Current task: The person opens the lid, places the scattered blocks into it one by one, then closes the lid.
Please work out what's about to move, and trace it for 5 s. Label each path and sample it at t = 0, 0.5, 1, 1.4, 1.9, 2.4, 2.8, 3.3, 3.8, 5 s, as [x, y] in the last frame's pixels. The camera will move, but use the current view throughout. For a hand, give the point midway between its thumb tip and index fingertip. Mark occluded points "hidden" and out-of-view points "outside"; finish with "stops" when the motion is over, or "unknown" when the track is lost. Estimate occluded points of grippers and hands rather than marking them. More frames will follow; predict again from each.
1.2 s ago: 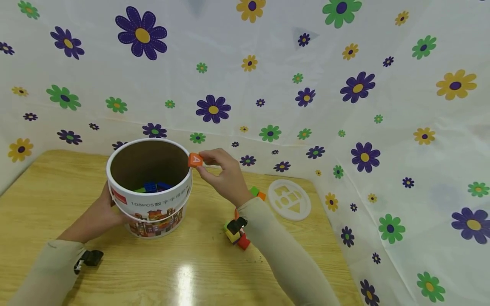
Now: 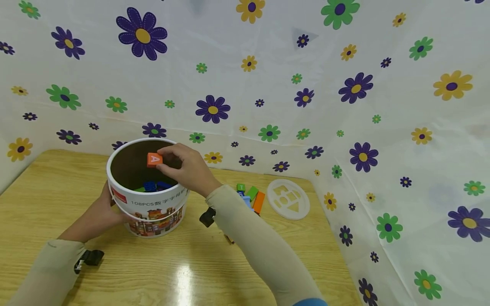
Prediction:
orange cube with letter A: [155, 160] [153, 171] hidden hidden hidden hidden hidden hidden hidden hidden
right hand: [162, 161] [162, 163] [164, 162] [178, 161] [242, 177] [260, 208] [260, 216] [260, 217] [258, 216] [264, 213]

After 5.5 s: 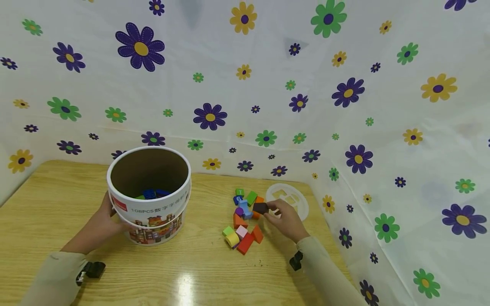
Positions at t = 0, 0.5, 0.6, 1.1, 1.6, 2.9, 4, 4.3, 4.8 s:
dark brown block: [260, 207] [255, 196] [252, 193] [233, 180] [207, 168] [148, 163] hidden hidden hidden
right hand: [265, 209] [259, 198] [257, 195] [239, 182] [215, 170] [163, 166] [163, 169] [164, 169] [199, 169]

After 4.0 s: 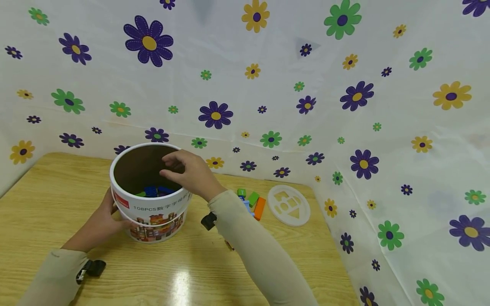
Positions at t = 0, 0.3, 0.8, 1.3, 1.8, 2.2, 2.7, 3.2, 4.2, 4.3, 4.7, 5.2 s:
orange triangular block: [258, 236] [258, 236] [258, 236] [258, 236] [258, 236] [259, 234] [258, 231] [258, 230] [259, 224] stops
right hand: [167, 167] [168, 167] [203, 169] [255, 200] [262, 234] [261, 234] [259, 233] [260, 231] [262, 227] stops

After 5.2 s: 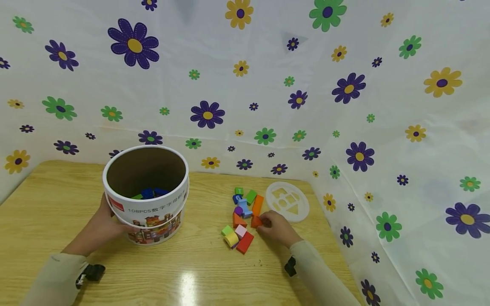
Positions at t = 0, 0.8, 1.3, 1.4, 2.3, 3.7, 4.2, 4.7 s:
orange triangular block: [256, 222] [260, 210] [252, 197] [250, 195] [208, 163] [147, 176] [146, 178] [158, 192]
right hand: [258, 223] [263, 210] [256, 198] [254, 196] [215, 165] [160, 175] stops

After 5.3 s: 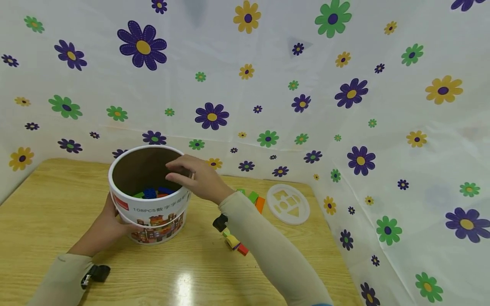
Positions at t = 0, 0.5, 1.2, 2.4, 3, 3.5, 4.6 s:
orange triangular block: [239, 222] [239, 222] [239, 222] [240, 222] [242, 221] [242, 222] [249, 205]
right hand: [172, 173] [236, 195] [242, 221] [247, 223] [248, 220] [246, 222] [254, 206]

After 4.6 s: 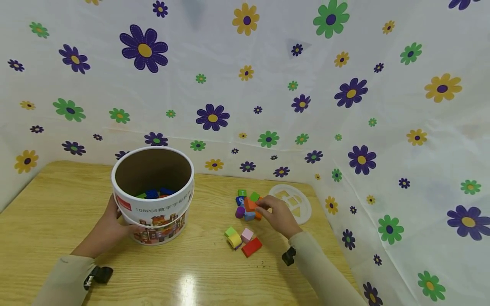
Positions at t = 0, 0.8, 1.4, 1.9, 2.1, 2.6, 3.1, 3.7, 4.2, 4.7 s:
orange triangular block: [250, 205] [243, 193] [221, 172] [194, 163] [182, 162] [144, 167] [139, 172] [145, 181] hidden hidden
right hand: [256, 206] [248, 195] [228, 176] [202, 166] [191, 165] [157, 169] [152, 173] [153, 172] [158, 169] [217, 180]

